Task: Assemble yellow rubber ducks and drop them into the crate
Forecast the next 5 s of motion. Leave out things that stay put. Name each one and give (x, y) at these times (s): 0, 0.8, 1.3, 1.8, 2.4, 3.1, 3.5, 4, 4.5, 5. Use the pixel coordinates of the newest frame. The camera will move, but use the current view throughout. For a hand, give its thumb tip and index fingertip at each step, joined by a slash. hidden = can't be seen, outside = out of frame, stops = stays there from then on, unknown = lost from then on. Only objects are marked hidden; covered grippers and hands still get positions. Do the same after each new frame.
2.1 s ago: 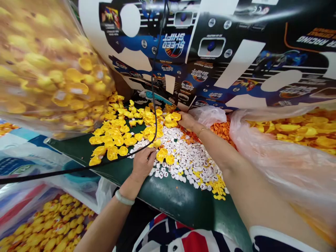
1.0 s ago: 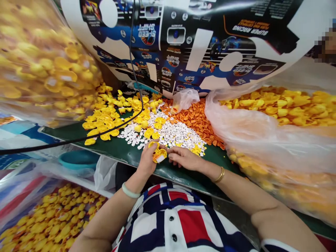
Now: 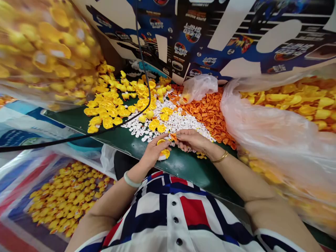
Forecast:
yellow duck shell with white label: (163, 149) (139, 168) (148, 153) (164, 152) (164, 152) (178, 122) (176, 131) (176, 143) (171, 151) (161, 159)
orange duck beak: (173, 137) (143, 157) (151, 141) (170, 143) (169, 142) (194, 130) (194, 136) (186, 142) (178, 148) (169, 154)
white duck eye piece: hidden hidden (160, 136) (172, 139) (171, 138) (196, 127) (195, 132) hidden hidden hidden
left hand: (170, 142)/(169, 135) (144, 158)/(145, 156) (152, 142)/(152, 143) (171, 144)/(168, 142) (170, 141)/(168, 141) (184, 120)/(182, 119) (180, 115)/(181, 121) (178, 124)/(183, 135) (174, 141)/(177, 141) (164, 150)/(170, 145)
right hand: (176, 136)/(175, 138) (152, 141)/(153, 144) (159, 137)/(158, 137) (171, 138)/(171, 138) (172, 141)/(170, 137) (196, 132)/(194, 127) (195, 137)/(193, 131) (181, 143)/(181, 137) (178, 149)/(172, 141) (188, 154)/(185, 152)

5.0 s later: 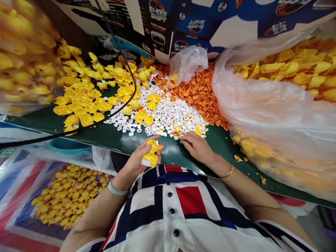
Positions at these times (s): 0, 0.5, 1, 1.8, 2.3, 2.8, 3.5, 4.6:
yellow duck shell with white label: (151, 154) (157, 134) (155, 132) (156, 133) (156, 134) (161, 138) (156, 135) (154, 135)
plain yellow duck shell: (153, 102) (153, 102) (153, 102) (153, 102) (153, 102) (152, 102) hidden (156, 128)
orange duck beak: (160, 147) (162, 125) (161, 124) (161, 126) (165, 128) (170, 130) hidden hidden
left hand: (152, 145)/(160, 137) (155, 122)/(161, 120) (151, 121)/(158, 119) (151, 121)/(158, 120) (151, 122)/(156, 120) (160, 125)/(168, 124) (153, 124)/(161, 121) (142, 118)/(158, 119)
right hand: (180, 143)/(177, 142) (178, 139)/(179, 138) (177, 138)/(175, 138) (162, 145)/(162, 144) (164, 140)/(166, 140) (155, 96)/(152, 95) (168, 105)/(166, 102) (162, 140)/(154, 132)

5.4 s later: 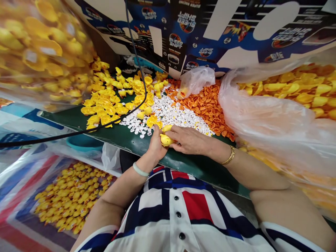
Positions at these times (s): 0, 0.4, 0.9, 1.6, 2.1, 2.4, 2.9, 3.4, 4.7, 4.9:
yellow duck shell with white label: (164, 140) (164, 141) (172, 141) (174, 139) (172, 145) (168, 143) (146, 159) hidden hidden hidden
plain yellow duck shell: (166, 137) (167, 138) (173, 138) (175, 137) (174, 145) (169, 142) (146, 158) hidden hidden hidden
orange duck beak: hidden hidden hidden (174, 130) (165, 136) hidden hidden hidden hidden hidden
plain yellow duck shell: (154, 122) (154, 122) (154, 122) (154, 122) (154, 122) (154, 122) (154, 122) (153, 122) (183, 125) (183, 125)
left hand: (157, 124)/(170, 127) (162, 122)/(172, 129) (176, 147)/(174, 130) (175, 140)/(170, 127) (174, 136)/(173, 137) (167, 127)/(170, 131) (144, 141)/(147, 145) (99, 159)/(92, 155) (146, 99)/(143, 93) (140, 100)/(137, 93)
right hand: (172, 144)/(169, 140) (171, 146)/(166, 138) (173, 147)/(171, 135) (170, 150)/(174, 135) (166, 152)/(172, 141) (166, 152)/(168, 136) (150, 167)/(148, 156) (153, 130)/(157, 117) (161, 88)/(158, 85) (150, 90)/(151, 88)

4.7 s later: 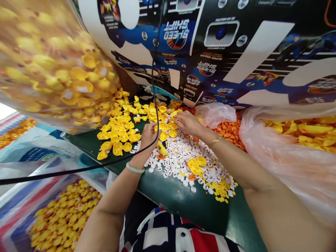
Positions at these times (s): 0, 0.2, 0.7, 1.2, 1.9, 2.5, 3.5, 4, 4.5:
yellow duck shell with white label: hidden hidden (170, 132) (159, 194) (164, 186) (161, 190) (173, 198) (174, 201) (179, 198)
orange duck beak: hidden hidden hidden hidden (171, 165) (168, 178) (181, 188) (184, 191) (191, 187)
white duck eye piece: hidden hidden hidden hidden hidden hidden (185, 190) (188, 187) (192, 183)
left hand: (159, 130)/(158, 124) (154, 131)/(152, 125) (157, 140)/(153, 133) (160, 182)/(160, 176) (170, 177)/(169, 169) (170, 180)/(167, 172) (184, 194)/(181, 185) (187, 197)/(185, 190) (181, 176)/(185, 179)
right hand: (176, 121)/(173, 117) (164, 120)/(165, 117) (174, 128)/(173, 129) (169, 169)/(166, 169) (174, 163)/(176, 164) (186, 178)/(184, 181) (186, 190)/(183, 191) (188, 191)/(187, 193) (191, 193)/(187, 180)

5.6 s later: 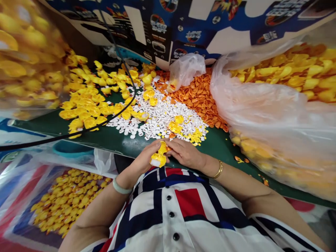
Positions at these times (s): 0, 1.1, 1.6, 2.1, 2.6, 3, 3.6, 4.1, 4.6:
yellow duck shell with white label: (160, 155) (163, 137) (167, 138) (164, 139) (156, 141) (163, 142) (160, 141) (159, 143) (166, 145)
plain yellow duck shell: (176, 125) (176, 125) (176, 125) (176, 125) (174, 125) (169, 130) (162, 135) (162, 140) (166, 143)
left hand: (163, 145)/(169, 142) (164, 126)/(167, 124) (167, 126)/(168, 126) (162, 128)/(164, 129) (152, 129)/(158, 129) (164, 129)/(166, 127) (151, 122)/(167, 126) (152, 123)/(168, 129) (167, 136)/(171, 131)
right hand: (169, 153)/(162, 142) (190, 138)/(190, 138) (173, 147)/(173, 146) (170, 150)/(170, 147) (172, 129)/(168, 120) (173, 141)/(167, 130) (166, 146)/(160, 137) (166, 147)/(162, 141) (168, 157)/(165, 145)

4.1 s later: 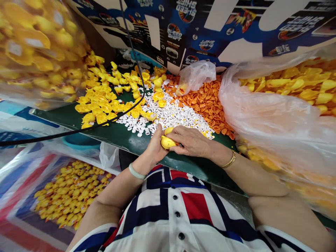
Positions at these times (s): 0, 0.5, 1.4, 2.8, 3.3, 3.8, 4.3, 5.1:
yellow duck shell with white label: (166, 142) (173, 145) (173, 124) hidden hidden hidden hidden hidden
plain yellow duck shell: (169, 139) (174, 143) (175, 124) hidden hidden hidden hidden hidden
yellow duck shell with white label: (148, 115) (148, 115) (148, 115) (148, 115) (153, 118) (158, 133) (159, 134) (164, 137)
left hand: (161, 123)/(175, 130) (174, 136)/(178, 132) (175, 125)/(169, 110) (50, 169)/(36, 166) (146, 116)/(149, 115) (158, 121)/(163, 122) (162, 124)/(162, 125) (171, 124)/(172, 128)
right hand: (172, 146)/(169, 140) (173, 156)/(171, 145) (172, 133)/(175, 123) (154, 121)/(154, 116) (157, 126)/(155, 124) (184, 105)/(181, 107) (182, 101)/(180, 104) (175, 126)/(172, 128)

